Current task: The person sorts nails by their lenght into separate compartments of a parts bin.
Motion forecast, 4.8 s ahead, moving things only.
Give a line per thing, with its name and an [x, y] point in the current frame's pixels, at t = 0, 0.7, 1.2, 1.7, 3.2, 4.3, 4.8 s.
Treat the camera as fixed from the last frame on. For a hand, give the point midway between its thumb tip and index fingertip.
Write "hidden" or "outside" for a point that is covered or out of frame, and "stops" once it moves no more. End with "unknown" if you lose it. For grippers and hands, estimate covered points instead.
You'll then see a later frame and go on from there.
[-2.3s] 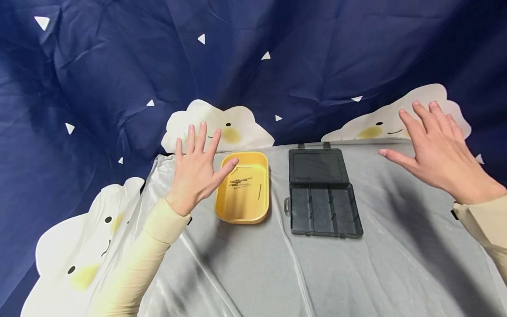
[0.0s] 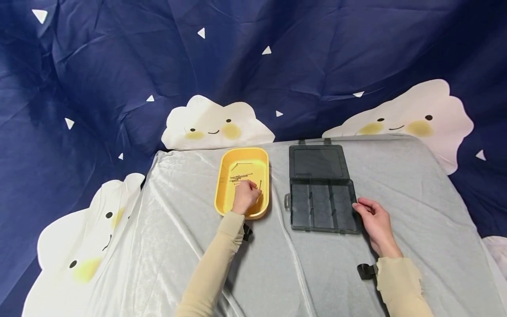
thin metal nail: [260, 187] [260, 187] [260, 188] [259, 189] [255, 189] [255, 177] [258, 175]

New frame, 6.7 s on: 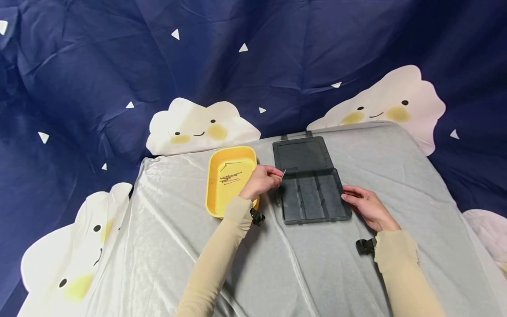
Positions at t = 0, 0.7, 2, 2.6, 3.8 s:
thin metal nail: [284, 174] [289, 178] [290, 190] stops
left hand: [287, 178] [290, 181] [290, 178] [280, 171] [234, 183]

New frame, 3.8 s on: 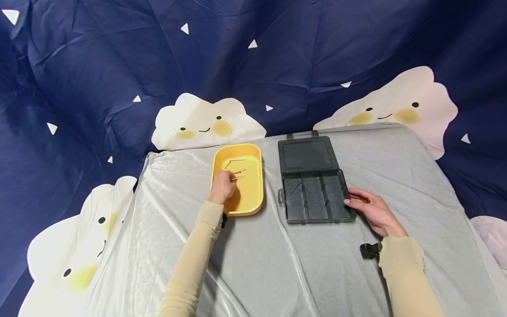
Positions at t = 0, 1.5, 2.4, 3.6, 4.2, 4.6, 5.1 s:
thin metal nail: [239, 178] [241, 185] [240, 190] [241, 182] [241, 175] [240, 170] [245, 167]
left hand: [239, 180] [242, 190] [245, 199] [247, 190] [247, 178] [248, 175] [253, 173]

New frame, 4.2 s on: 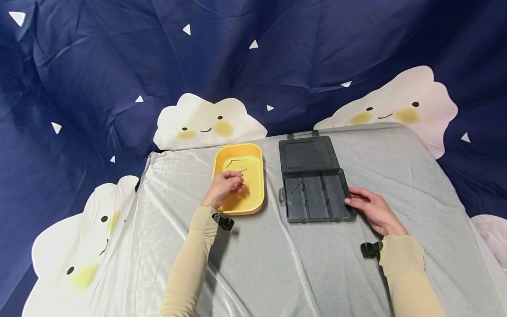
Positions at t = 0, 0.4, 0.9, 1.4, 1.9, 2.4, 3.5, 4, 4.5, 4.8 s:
thin metal nail: [242, 173] [241, 168] [246, 165] [257, 164] [269, 166] [280, 171] [293, 180] [297, 185] [299, 188] [299, 190]
left hand: [248, 178] [249, 175] [254, 172] [265, 170] [275, 172] [285, 177] [296, 188] [298, 191] [300, 194] [301, 196]

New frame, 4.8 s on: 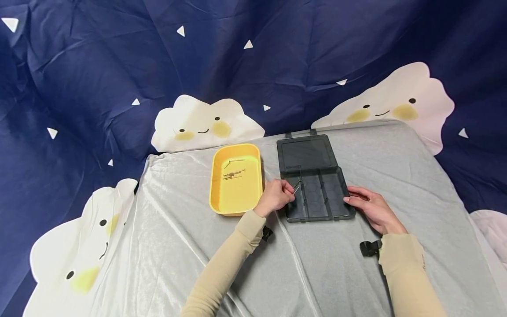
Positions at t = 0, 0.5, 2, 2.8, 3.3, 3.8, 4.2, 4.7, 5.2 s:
left hand: [299, 195] [296, 194] [246, 180] [240, 180] [240, 181] [239, 181] [240, 185] [243, 191] [242, 195]

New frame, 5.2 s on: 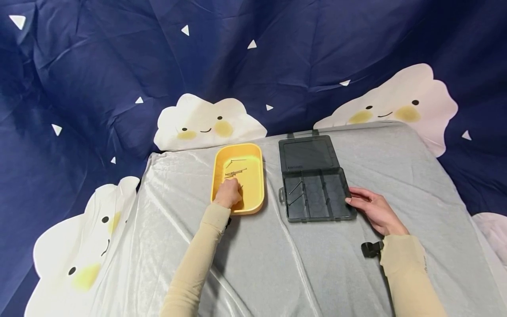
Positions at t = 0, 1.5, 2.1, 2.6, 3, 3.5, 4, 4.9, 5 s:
thin metal nail: hidden [242, 187] [244, 181] [247, 177] [251, 176] [261, 176] [271, 178] [284, 184] [286, 185]
left hand: [243, 195] [246, 192] [251, 182] [253, 180] [258, 180] [267, 182] [278, 185] [290, 194] [291, 195]

